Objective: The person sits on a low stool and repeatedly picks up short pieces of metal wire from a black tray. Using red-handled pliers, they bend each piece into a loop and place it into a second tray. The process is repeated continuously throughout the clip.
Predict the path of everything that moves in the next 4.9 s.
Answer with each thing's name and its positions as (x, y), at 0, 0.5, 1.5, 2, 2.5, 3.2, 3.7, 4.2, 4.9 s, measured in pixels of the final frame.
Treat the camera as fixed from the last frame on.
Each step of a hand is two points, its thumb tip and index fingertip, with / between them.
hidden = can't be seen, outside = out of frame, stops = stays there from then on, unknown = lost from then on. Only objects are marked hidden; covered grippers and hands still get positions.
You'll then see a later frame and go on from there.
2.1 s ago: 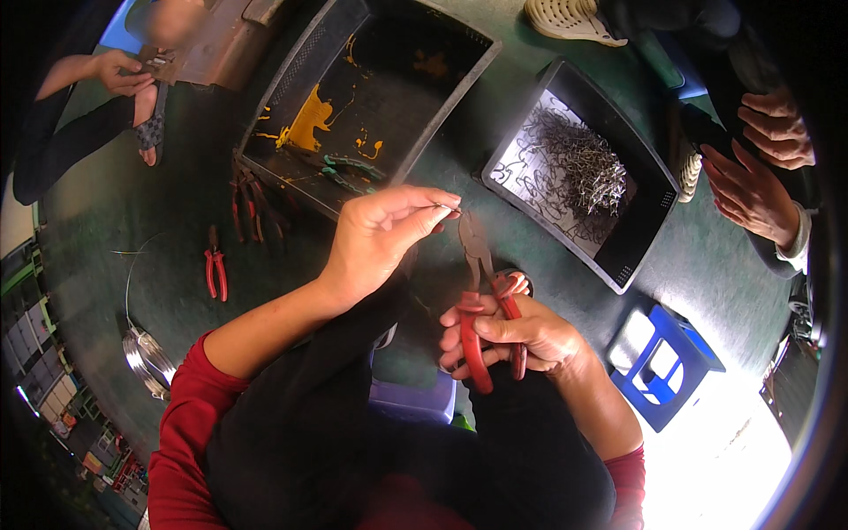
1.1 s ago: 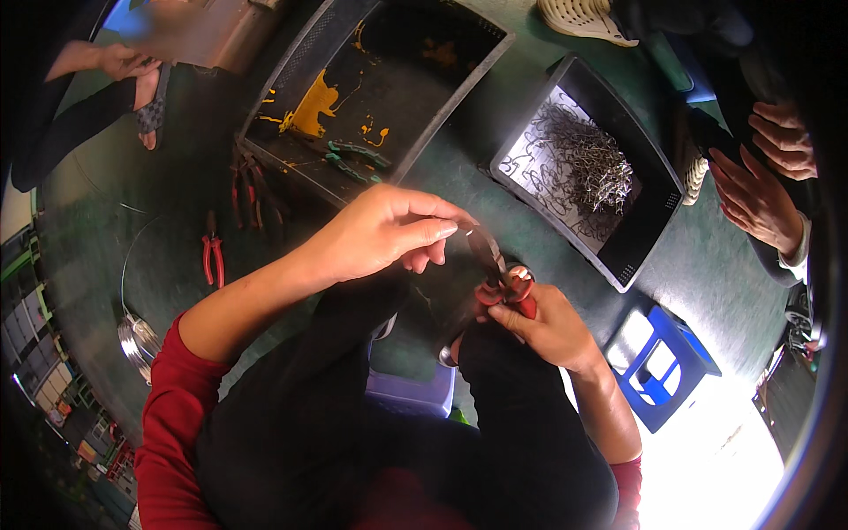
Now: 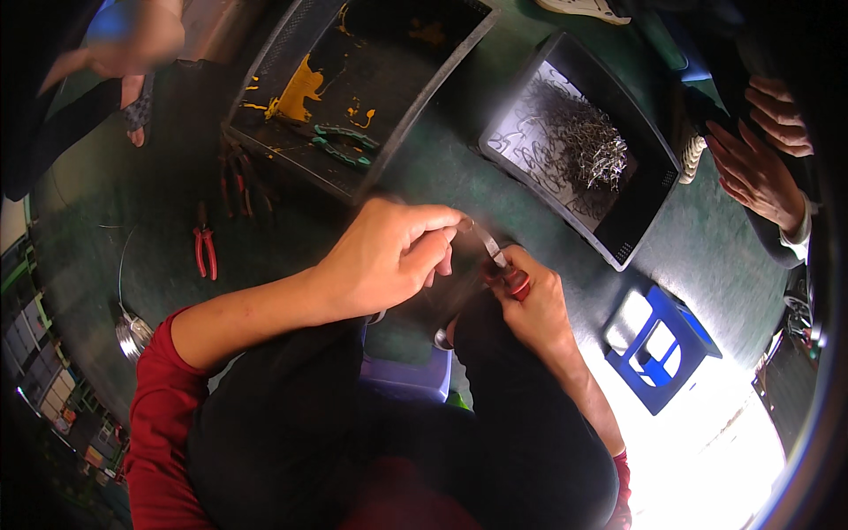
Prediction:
red-handled cutting pliers: (502, 264) (512, 252) (480, 278) (486, 270) (489, 267) (505, 259) (517, 254) (529, 243) (529, 244)
small bent wire hook: (465, 225) (461, 188) hidden hidden hidden hidden hidden hidden hidden
left hand: (447, 236)/(464, 232) (446, 197)/(459, 194) (589, 498)/(578, 496) outside outside (433, 508)/(506, 494) (423, 271)/(440, 268) (419, 241)/(442, 242) (417, 235)/(441, 235)
right hand: (496, 283)/(494, 265) (500, 276)/(500, 260) (480, 297)/(486, 282) (485, 289)/(490, 274) (488, 287)/(493, 270) (487, 286)/(487, 269) (507, 276)/(505, 269) (523, 258)/(521, 248) (522, 258)/(519, 249)

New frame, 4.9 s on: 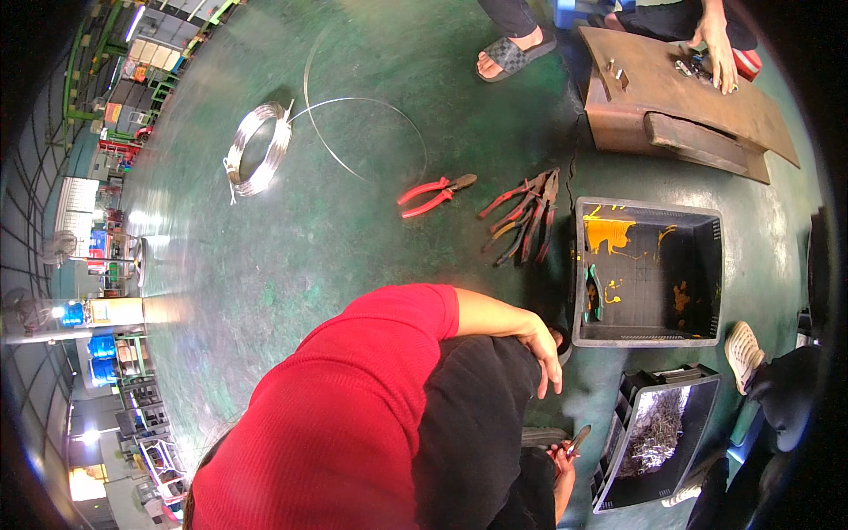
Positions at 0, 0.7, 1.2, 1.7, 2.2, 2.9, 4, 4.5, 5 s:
red-handled cutting pliers: (572, 448) (571, 454) (569, 459) (569, 458) (566, 456) (565, 451) (556, 449) (566, 449) (601, 435)
small bent wire hook: hidden hidden hidden hidden hidden hidden (644, 304) (643, 333) (639, 382)
left hand: (555, 383)/(556, 395) (556, 386)/(557, 396) (558, 385)/(559, 397) (558, 385)/(560, 397) (552, 383)/(554, 394) (542, 401)/(539, 410) (648, 299)/(646, 291) (655, 293)/(651, 288) (638, 374)/(642, 384)
right hand: (562, 451)/(563, 443) (561, 457)/(563, 449) (559, 459)/(561, 452) (563, 458)/(561, 454) (557, 456)/(555, 454) (553, 454)/(546, 449) (547, 451)/(542, 443) (556, 448)/(561, 444) (585, 448)/(586, 437)

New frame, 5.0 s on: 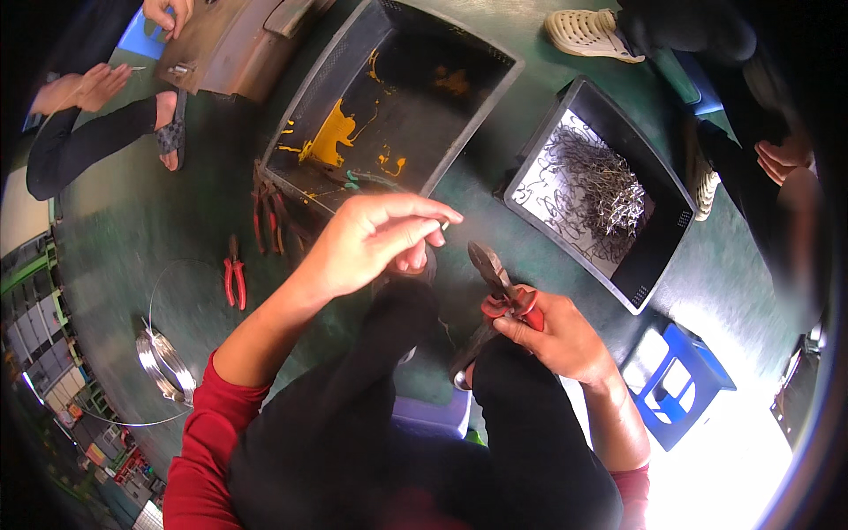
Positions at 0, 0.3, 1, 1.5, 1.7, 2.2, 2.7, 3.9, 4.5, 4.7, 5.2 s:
red-handled cutting pliers: (506, 290) (494, 294) (503, 321) (510, 337) (507, 338) (513, 339) (516, 335) (503, 328) (537, 267) (543, 255) (500, 307)
small bent wire hook: (444, 224) (450, 251) (464, 278) (479, 302) (474, 303) (479, 309) (482, 307) (450, 234) (473, 250) (479, 260) (452, 298)
left hand: (429, 222)/(453, 219) (431, 244)/(454, 241) (436, 274)/(465, 271) (451, 294)/(480, 291) (442, 299)/(477, 298) (453, 307)/(475, 304) (457, 308)/(475, 302) (447, 235)/(461, 238) (465, 255)/(482, 256) (473, 265)/(487, 262) (467, 275)/(468, 286)
right hand: (498, 324)/(497, 307) (487, 328)/(485, 310) (487, 360)/(485, 338) (492, 372)/(487, 356) (491, 372)/(486, 355) (496, 369)/(500, 356) (505, 358)/(501, 337) (490, 353)/(470, 344) (495, 292)/(496, 272) (495, 277)/(503, 261) (498, 304)/(502, 270)

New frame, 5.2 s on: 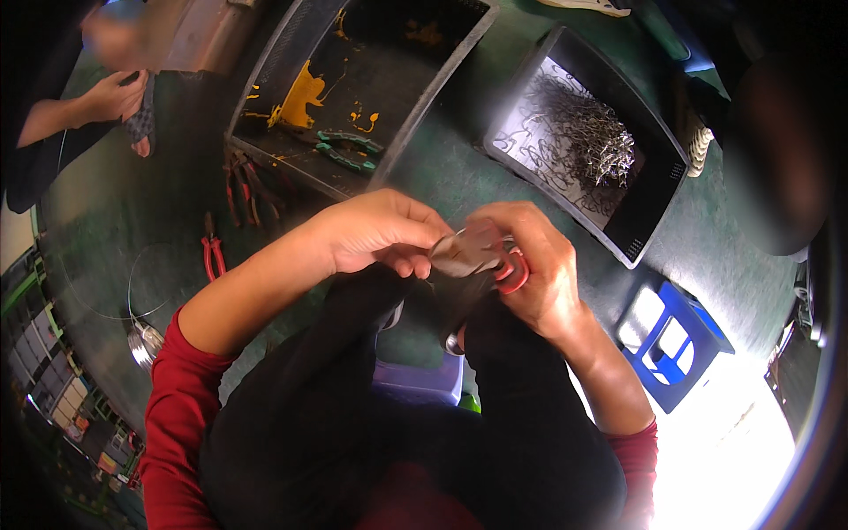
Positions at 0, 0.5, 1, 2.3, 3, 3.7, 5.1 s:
red-handled cutting pliers: (485, 257) (503, 263) (500, 264) (508, 275) (513, 268) (515, 260) (516, 253)
small bent wire hook: (432, 250) (452, 203) (455, 212) (474, 239) (457, 193) (479, 202) (473, 210)
left hand: (447, 224)/(450, 238) (432, 209)/(447, 201) (431, 213)/(446, 210) (453, 250)/(463, 244) (443, 205)/(444, 202) (460, 214)/(455, 211) (467, 220)/(448, 266)
right hand: (483, 254)/(484, 216) (492, 299)/(482, 274) (485, 299)/(478, 282) (506, 290)/(502, 274) (506, 290)/(504, 269) (507, 281)/(503, 265) (534, 274)/(531, 251)

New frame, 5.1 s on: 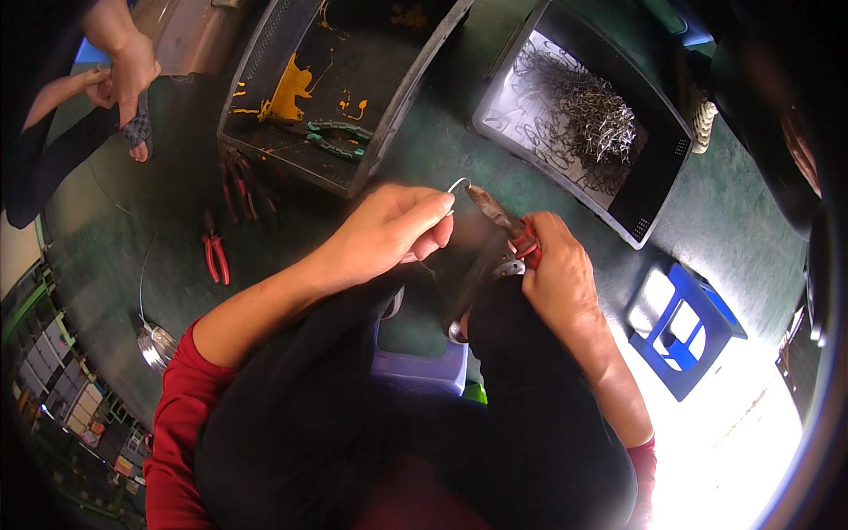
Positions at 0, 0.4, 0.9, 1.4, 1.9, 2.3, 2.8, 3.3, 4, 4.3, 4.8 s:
red-handled cutting pliers: (513, 229) (515, 219) (514, 254) (499, 264) (503, 280) (532, 283) (528, 282) (511, 272) hidden hidden hidden
left hand: (453, 195)/(436, 243) (450, 196)/(441, 240) (498, 130)/(482, 176) (410, 170)/(407, 200) (382, 238)/(385, 242) (372, 218)/(379, 232) (386, 215)/(388, 229) (379, 215)/(379, 232) (395, 197)/(401, 199) (375, 197)/(381, 195) (354, 250)/(362, 241)
right hand: (533, 251)/(528, 227) (535, 243)/(534, 215) (529, 278)/(519, 254) (522, 285)/(516, 258) (530, 300)/(519, 269) (539, 292)/(541, 275) (545, 289)/(540, 285) (527, 290)/(528, 272) (502, 256)/(502, 242) (497, 261)/(501, 244) (502, 273)/(509, 256)

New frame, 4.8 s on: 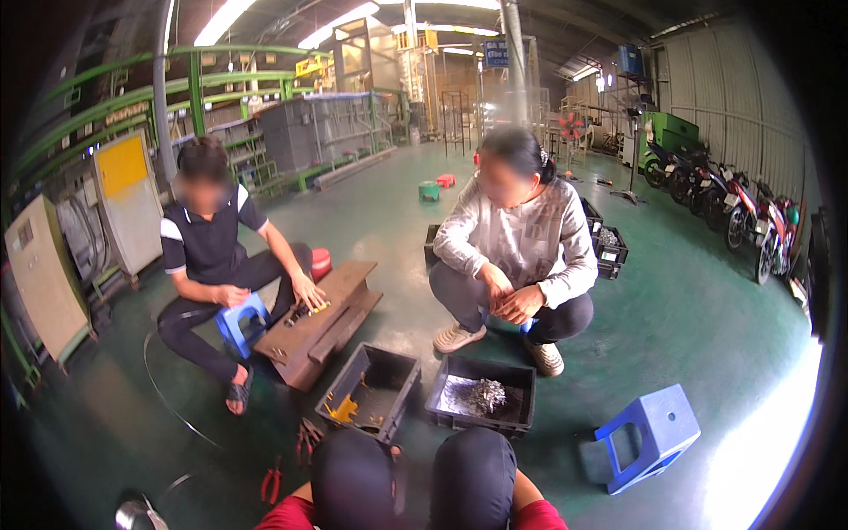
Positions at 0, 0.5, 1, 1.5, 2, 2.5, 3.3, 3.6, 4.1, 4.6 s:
red-handled cutting pliers: hidden (467, 470) (486, 476) (454, 480) (462, 475) (454, 478) (449, 480) (446, 482) (441, 483) (453, 480)
left hand: (378, 472)/(381, 475) (387, 489)/(391, 490) (386, 486)/(394, 486) (411, 489)/(408, 494) (426, 492)/(426, 492) (420, 475)/(421, 483) (389, 440)/(383, 419) (385, 451)/(379, 436) (376, 439)/(372, 439) (384, 412)/(384, 408)
right hand: (462, 475)/(465, 469) (473, 482)/(477, 477) (492, 478)/(488, 480) (461, 484)/(459, 479) (466, 477)/(466, 475) (461, 479)/(458, 473) (459, 482)/(453, 474) (455, 483)/(455, 478) (459, 483)/(456, 479) (463, 483)/(455, 474)

